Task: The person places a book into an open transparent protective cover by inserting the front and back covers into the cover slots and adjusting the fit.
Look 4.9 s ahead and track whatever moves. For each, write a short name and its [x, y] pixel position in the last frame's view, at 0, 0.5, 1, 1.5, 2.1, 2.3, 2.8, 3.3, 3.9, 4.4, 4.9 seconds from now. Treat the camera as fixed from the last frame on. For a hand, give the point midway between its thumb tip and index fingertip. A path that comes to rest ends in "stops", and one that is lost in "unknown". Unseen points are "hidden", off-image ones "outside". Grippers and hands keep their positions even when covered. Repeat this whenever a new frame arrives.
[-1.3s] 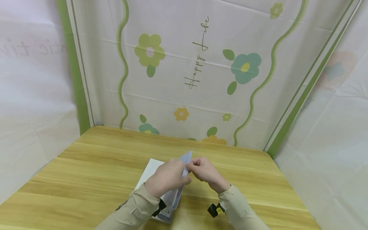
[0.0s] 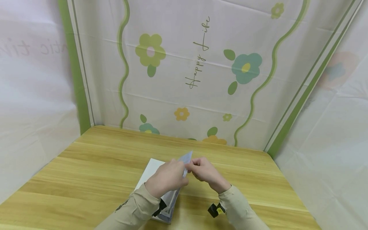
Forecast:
left hand: [180, 182] [180, 182] [180, 181] [172, 181] [167, 180] [165, 180] [161, 179] [158, 179] [153, 177] stops
right hand: [188, 172] [188, 172] [186, 170] [186, 172] [185, 174] [186, 179] [187, 184] [188, 186] [189, 189] stops

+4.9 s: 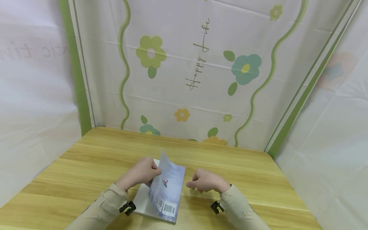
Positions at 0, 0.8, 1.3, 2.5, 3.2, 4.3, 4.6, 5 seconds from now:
blue deer book in clear cover: [162, 190] [169, 188] [172, 188] stops
left hand: [153, 177] [156, 179] [158, 183] [155, 189] stops
right hand: [190, 191] [190, 192] [193, 191] [190, 190] [193, 191] [201, 175] stops

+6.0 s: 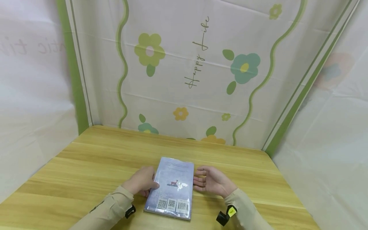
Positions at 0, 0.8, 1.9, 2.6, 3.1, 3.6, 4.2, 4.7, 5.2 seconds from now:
blue deer book in clear cover: [172, 187] [172, 186] [171, 185] [172, 185] [174, 182] [175, 179] [177, 174] stops
left hand: [154, 188] [154, 189] [153, 190] [154, 190] [158, 179] [159, 171] [164, 171] [171, 173] [167, 170]
right hand: [196, 173] [194, 173] [187, 174] [188, 175] [190, 172] [193, 168] [195, 165] stops

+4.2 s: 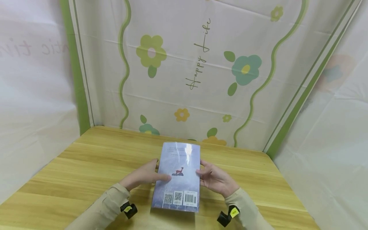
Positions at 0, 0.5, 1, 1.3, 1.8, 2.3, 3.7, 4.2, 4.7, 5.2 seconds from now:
blue deer book in clear cover: [178, 175] [179, 173] [179, 173] [180, 176] [180, 176] [181, 176] [183, 169] [183, 167] stops
left hand: [165, 172] [172, 174] [168, 171] [169, 173] [169, 172] [168, 168] [169, 158] [173, 165] [180, 174] [187, 179]

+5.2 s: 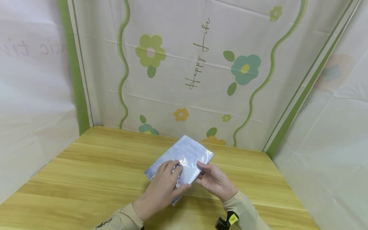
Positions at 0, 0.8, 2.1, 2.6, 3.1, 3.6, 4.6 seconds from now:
blue deer book in clear cover: [180, 166] [180, 162] [180, 161] [186, 158] stops
left hand: [186, 179] [181, 179] [174, 171] [176, 170] [182, 166] [179, 162] [179, 162]

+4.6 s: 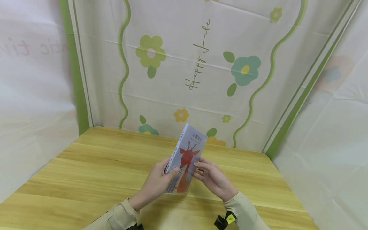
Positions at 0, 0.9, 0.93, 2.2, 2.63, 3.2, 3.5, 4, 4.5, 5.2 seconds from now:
blue deer book in clear cover: [185, 159] [187, 160] [187, 160] [184, 163] [184, 165] [184, 166] [184, 167] [183, 168] [184, 175] [182, 175]
left hand: [180, 163] [180, 163] [180, 163] [172, 160] [171, 163] [171, 164] [170, 165] [167, 166] [166, 174] [168, 176]
right hand: [194, 161] [195, 157] [195, 157] [197, 164] [197, 165] [197, 167] [197, 167] [197, 172] [198, 178] [196, 181]

